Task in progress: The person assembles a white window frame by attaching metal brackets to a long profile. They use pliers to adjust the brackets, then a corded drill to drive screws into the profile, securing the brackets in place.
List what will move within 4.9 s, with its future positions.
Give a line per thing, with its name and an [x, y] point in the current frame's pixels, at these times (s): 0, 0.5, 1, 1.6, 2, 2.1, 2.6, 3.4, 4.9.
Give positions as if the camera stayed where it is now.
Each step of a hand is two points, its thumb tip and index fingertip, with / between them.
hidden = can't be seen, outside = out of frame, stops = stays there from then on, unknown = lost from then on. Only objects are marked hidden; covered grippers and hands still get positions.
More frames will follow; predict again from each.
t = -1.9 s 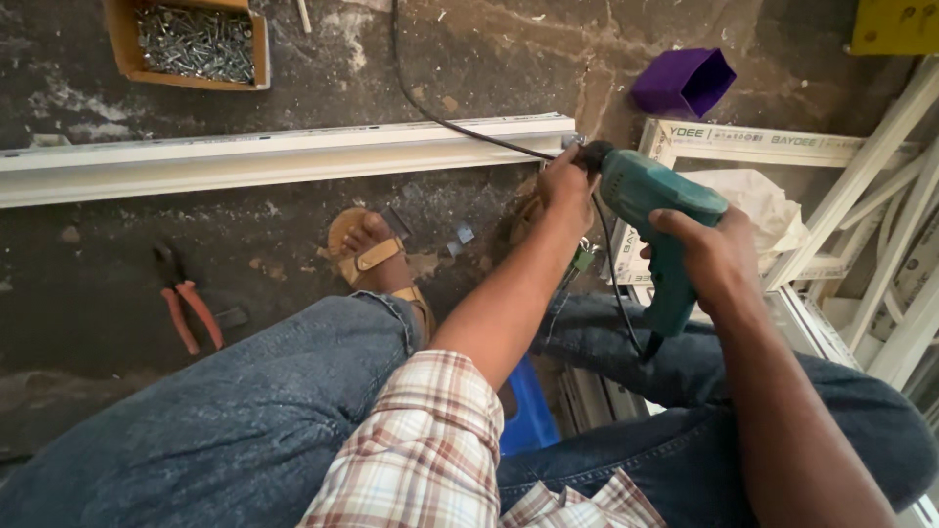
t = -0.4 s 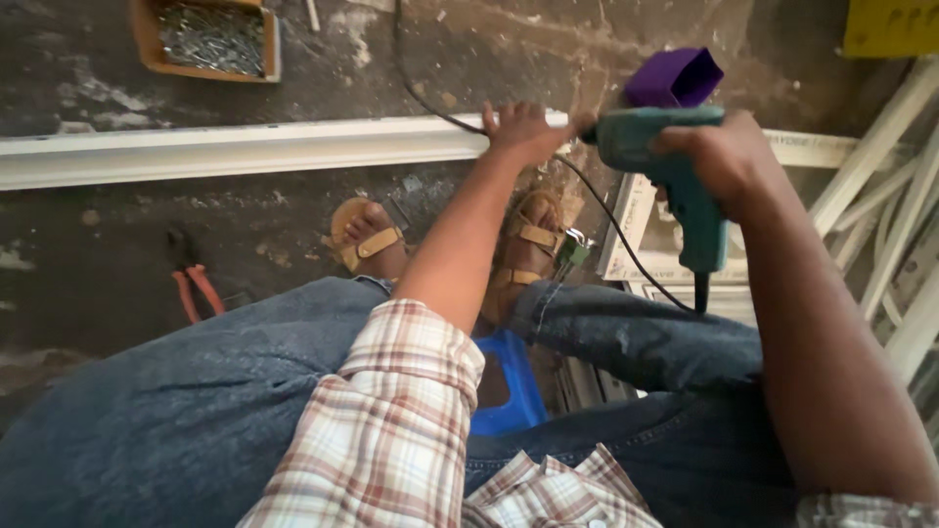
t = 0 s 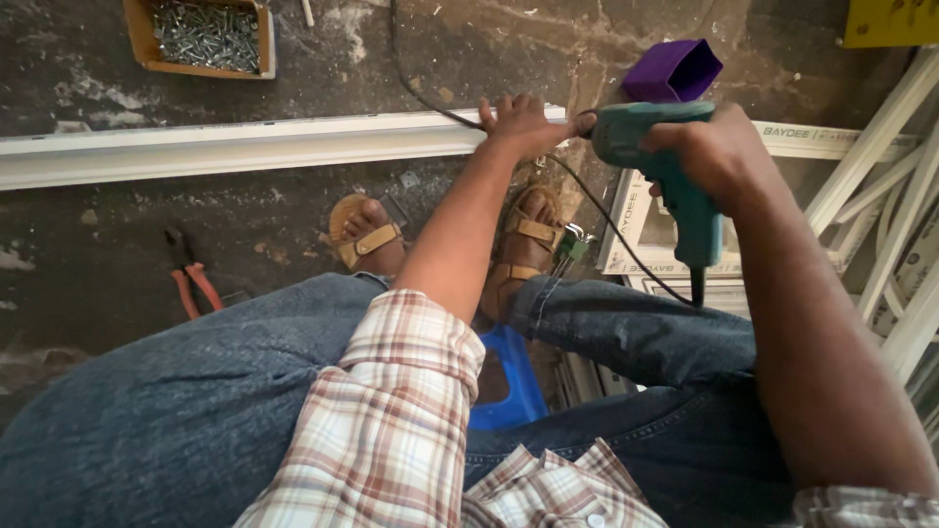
teal corded drill: [660, 147] [655, 146] [655, 151] [652, 151] [651, 149] [652, 148] [650, 146] [635, 140] hidden
long white window profile: [279, 145] [268, 145] [263, 146] [266, 145] [264, 146] [266, 147] [265, 145] [266, 145] [228, 145]
right hand: [652, 142]/[659, 145] [645, 142]/[653, 142] [647, 153]/[658, 149] [642, 157]/[652, 147] [645, 157]/[649, 141] [646, 155]/[649, 143] [646, 156]/[650, 143] [631, 173]/[640, 125] unknown

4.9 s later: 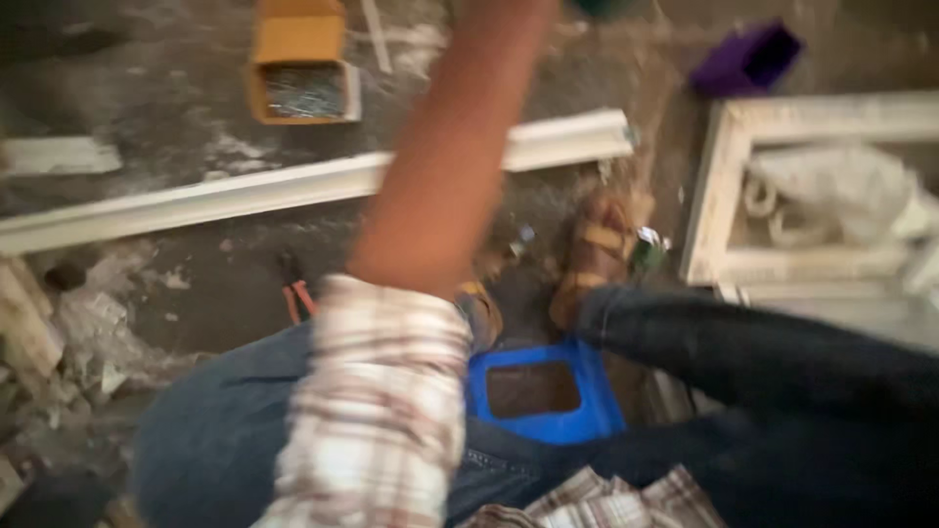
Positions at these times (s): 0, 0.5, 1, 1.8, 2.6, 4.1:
long white window profile: [308, 185] [308, 185] [308, 185] [325, 156] [323, 191] [323, 203]

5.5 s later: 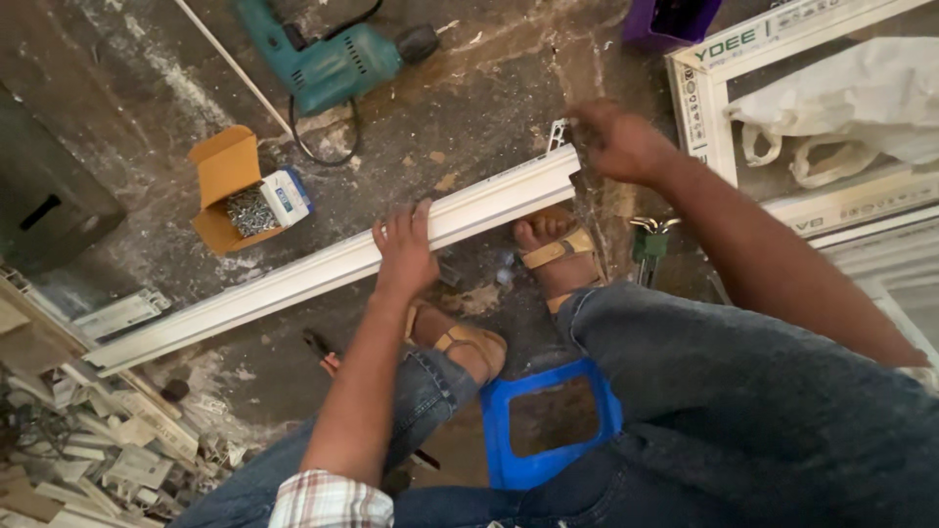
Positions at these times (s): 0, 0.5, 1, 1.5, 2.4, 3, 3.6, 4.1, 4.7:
long white window profile: [352, 257] [355, 257] [353, 258] [354, 253] [351, 245] [353, 242] [352, 244] [360, 253] [303, 276]
left hand: [434, 249]/[425, 198] [427, 248]/[421, 194] [427, 251]/[418, 192] [432, 250]/[422, 200] [417, 242]/[411, 185] [417, 241]/[410, 185] [416, 242]/[383, 187] [276, 262]/[308, 246] [204, 306]/[218, 278]
right hand: [572, 151]/[546, 100] [557, 127]/[543, 101] [567, 178]/[545, 135] [559, 173]/[542, 129] [550, 153]/[547, 103] [552, 146]/[555, 101] [545, 149]/[538, 118] [561, 162]/[539, 131] [566, 166]/[573, 102]

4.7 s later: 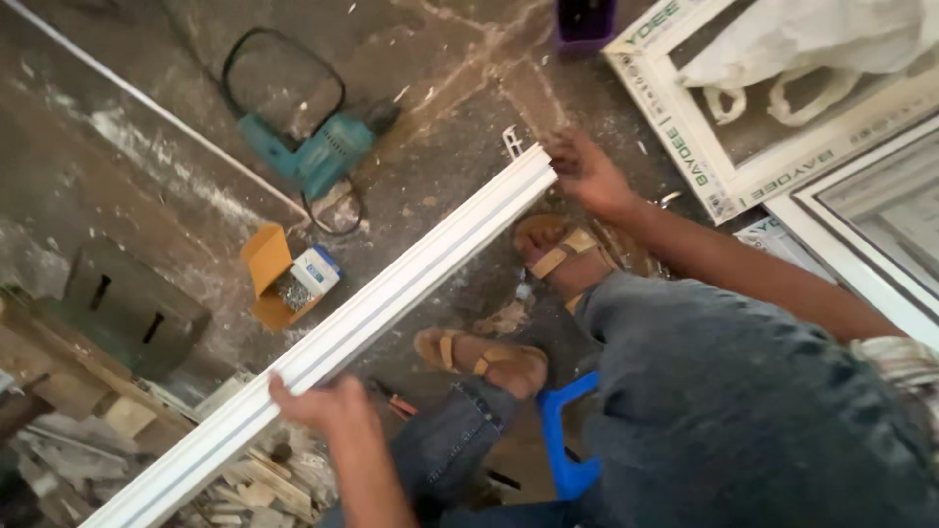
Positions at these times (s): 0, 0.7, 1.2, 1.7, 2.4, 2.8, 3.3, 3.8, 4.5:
long white window profile: [337, 334] [345, 332] [388, 333] [393, 339] [390, 315] [384, 312] [389, 308] [388, 307] [411, 303]
left hand: [272, 377]/[282, 350] [235, 401]/[256, 376] [303, 391]/[325, 377] [338, 366]/[355, 349] [359, 333]/[371, 317] [358, 326]/[368, 317] [377, 315]/[391, 311] [386, 309]/[398, 306] [402, 308]/[409, 312]
right hand: [541, 177]/[529, 119] [567, 186]/[555, 148] [554, 190]/[548, 163] [565, 193]/[562, 183] [546, 174]/[542, 165] [537, 178]/[531, 166] [534, 165]/[519, 149] [521, 171]/[482, 132] [537, 167]/[522, 147]

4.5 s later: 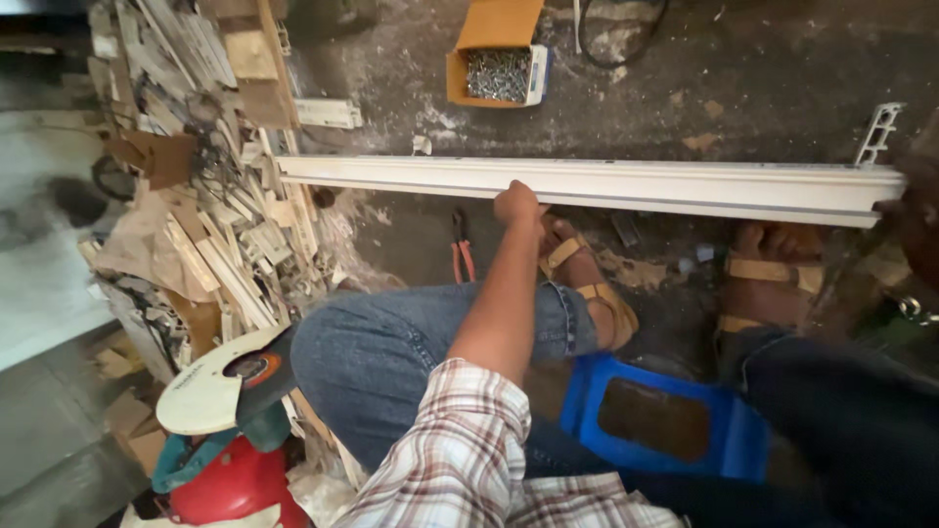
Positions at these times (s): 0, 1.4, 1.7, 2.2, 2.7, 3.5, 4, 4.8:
long white window profile: [565, 182] [545, 180] [554, 182] [554, 179] [554, 179] [559, 180] [552, 180] [527, 178]
small metal bracket: [706, 252] [706, 252] [706, 252] [706, 252] [765, 250] [893, 192] [878, 193] [888, 196]
left hand: [534, 175]/[532, 183] [514, 176]/[515, 183] [515, 176]/[519, 188] [656, 266]/[656, 247] [744, 263]/[734, 259] [807, 245]/[834, 212] [803, 258]/[830, 210] [740, 187]/[737, 145]
right hand: [854, 173]/[865, 139] [872, 186]/[896, 144] [863, 185]/[885, 155] [922, 184]/outside [805, 264]/[821, 231] [884, 180]/[908, 180] [874, 198]/[900, 173] [911, 218]/outside

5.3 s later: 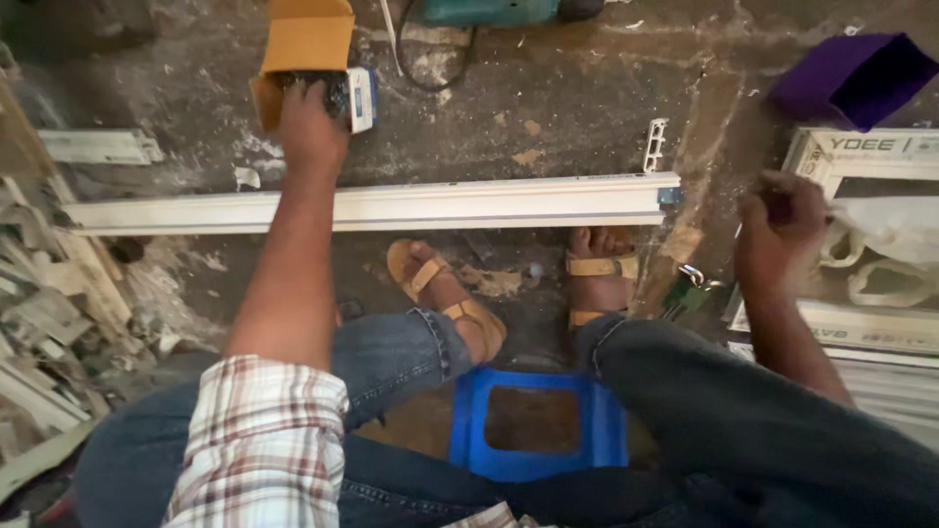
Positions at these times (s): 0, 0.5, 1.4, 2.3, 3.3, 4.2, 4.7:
teal corded drill: [491, 10] [491, 10] [491, 10] outside outside [761, 478] [823, 432]
small silver screw: hidden hidden hidden hidden hidden [430, 207] [534, 176]
left hand: [343, 109]/[319, 74] [333, 98]/[333, 100] [264, 88]/[272, 93] [508, 53]/[476, 3] outside/[14, 499] [408, 173]/[427, 143] [516, 179]/[559, 146]
right hand: [750, 197]/[763, 176] [746, 174]/[754, 158] [761, 184]/[761, 180] [759, 243]/[760, 232] outside outside/[781, 501] outside/[830, 477]

